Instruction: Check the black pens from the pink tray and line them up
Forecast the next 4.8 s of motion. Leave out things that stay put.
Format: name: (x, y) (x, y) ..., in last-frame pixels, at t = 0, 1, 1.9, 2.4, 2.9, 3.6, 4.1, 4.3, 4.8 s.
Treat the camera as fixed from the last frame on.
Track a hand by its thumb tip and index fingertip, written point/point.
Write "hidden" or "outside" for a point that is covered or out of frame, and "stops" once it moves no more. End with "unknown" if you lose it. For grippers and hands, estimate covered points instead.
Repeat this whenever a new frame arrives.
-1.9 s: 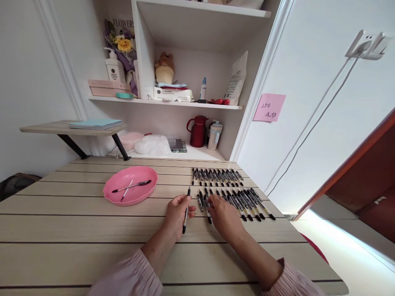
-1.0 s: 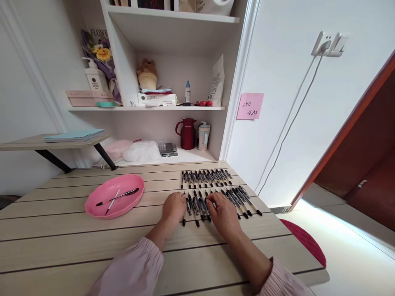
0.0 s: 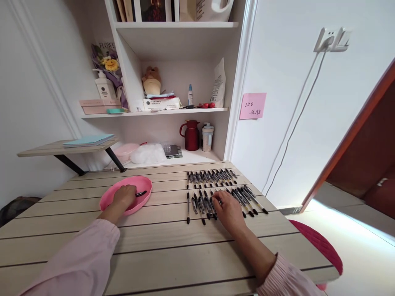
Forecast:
black gel pen: (137, 195) (186, 215) (171, 205) (167, 202) (167, 202) (175, 209) stops
clear pen cap with black clip: (143, 193) (196, 192) (192, 177) (186, 178) (181, 178) stops
left hand: (137, 192)/(136, 194) (194, 207)/(194, 204) (172, 193)/(175, 191) (167, 191)/(169, 188) (168, 190)/(170, 189) (182, 198)/(180, 201) stops
right hand: (217, 200)/(213, 201) (193, 188)/(195, 197) (191, 177)/(191, 177) (177, 174)/(181, 172) (177, 169)/(180, 168) (178, 181)/(181, 189) (178, 183)/(180, 191) stops

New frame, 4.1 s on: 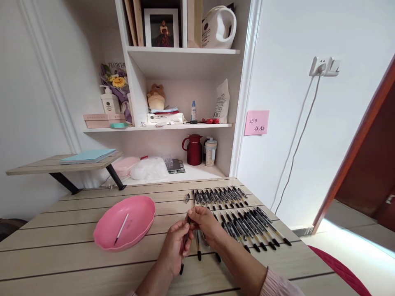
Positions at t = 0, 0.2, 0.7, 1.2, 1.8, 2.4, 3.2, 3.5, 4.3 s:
black gel pen: (185, 241) (184, 242) (185, 240) (178, 233) (180, 202) (184, 200) (188, 200) stops
left hand: (191, 224)/(191, 228) (192, 224)/(191, 229) (192, 225)/(191, 229) (183, 217)/(183, 217) (185, 192)/(183, 191) (186, 192)/(184, 190) (191, 193)/(188, 191) (196, 194)/(194, 196) (196, 212)/(194, 215)
right hand: (188, 208)/(189, 216) (188, 209)/(189, 218) (188, 211)/(186, 217) (206, 197)/(201, 200) (209, 205)/(208, 210) (209, 209)/(205, 211) (207, 209)/(206, 218) (207, 211)/(210, 223) (196, 215)/(196, 219)

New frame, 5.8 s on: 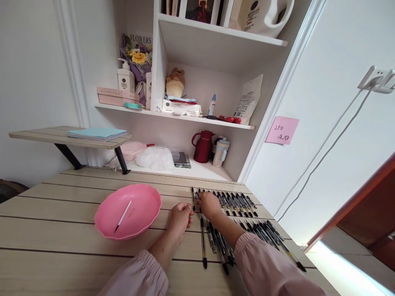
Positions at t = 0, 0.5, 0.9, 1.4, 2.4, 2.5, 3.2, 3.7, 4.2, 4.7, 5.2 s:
black pen with clear barrel: (288, 248) (288, 248) (288, 248) (288, 248) (288, 248) (288, 248) (284, 238) (255, 265) (251, 257) (255, 260) (250, 256)
left hand: (192, 208)/(193, 208) (192, 210)/(193, 208) (195, 213)/(197, 212) (202, 245)/(203, 233) (220, 275)/(216, 239) (223, 265)/(215, 235) (219, 240)/(218, 234) (265, 259)/(262, 264) (258, 263)/(255, 271) (258, 267)/(261, 279) (253, 262)/(254, 272)
right hand: (199, 201)/(200, 201) (201, 203)/(202, 203) (217, 250)/(216, 257) outside outside (324, 295)/outside (300, 254)/(299, 258) (272, 266)/(275, 279) (287, 237)/(286, 232) (277, 232)/(272, 229) (264, 231)/(260, 230)

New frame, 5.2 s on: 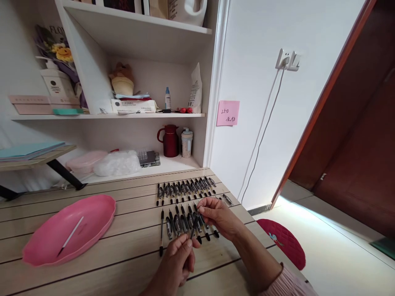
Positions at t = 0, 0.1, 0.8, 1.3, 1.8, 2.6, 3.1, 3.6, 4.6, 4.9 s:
clear pen cap with black clip: (227, 199) (227, 199) (227, 199) (227, 199) (227, 199) (227, 199) (227, 199) (227, 199) (211, 189) (202, 196)
right hand: (199, 210)/(200, 209) (200, 212)/(200, 211) (202, 211)/(197, 212) (201, 211)/(197, 212) (201, 217)/(199, 216) (201, 217)/(199, 217) (201, 216)/(198, 214) (201, 223)/(201, 219) (212, 189)/(211, 190) (202, 195)/(203, 194)

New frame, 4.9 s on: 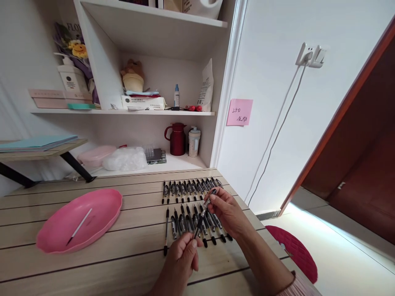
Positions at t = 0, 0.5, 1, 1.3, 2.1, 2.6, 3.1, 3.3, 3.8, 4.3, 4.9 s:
black pen with clear barrel: (197, 232) (197, 233) (194, 234) (177, 216) (124, 222) (88, 225) stops
clear pen cap with black clip: (210, 197) (206, 208) (201, 216) (181, 198) (129, 206) (94, 212) stops
black pen with clear barrel: (236, 220) (236, 220) (236, 220) (236, 220) (236, 220) (235, 218) (234, 208) (210, 218) (191, 244) (197, 240) (205, 241)
left hand: (198, 240)/(202, 247) (198, 240)/(201, 246) (196, 240)/(201, 245) (176, 223)/(183, 218) (115, 207)/(113, 203) (195, 242)/(200, 238) (204, 243)/(208, 240) (207, 229)/(207, 223) (195, 231)/(198, 243) (202, 236)/(204, 249) (209, 247)/(211, 258)
right hand: (211, 196)/(211, 196) (206, 206)/(204, 204) (199, 217)/(198, 216) (212, 204)/(204, 197) (241, 202)/(240, 205) (241, 222)/(242, 226) (241, 219)/(241, 224) (221, 236)/(220, 241) (239, 210)/(239, 205) (241, 219)/(239, 215) (221, 211)/(218, 206)

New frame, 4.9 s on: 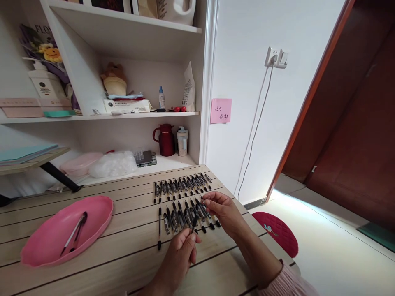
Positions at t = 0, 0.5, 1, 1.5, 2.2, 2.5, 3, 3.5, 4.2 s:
clear pen cap with black clip: (220, 201) (220, 201) (220, 201) (220, 201) (220, 201) (220, 201) (220, 201) (216, 197) (212, 192)
right hand: (205, 202)/(204, 198) (200, 209)/(198, 204) (199, 216)/(200, 217) (199, 214)/(199, 215) (200, 217)/(197, 211) (200, 216)/(198, 213) (199, 216)/(197, 213) (204, 205)/(200, 207) (213, 192)/(212, 192)

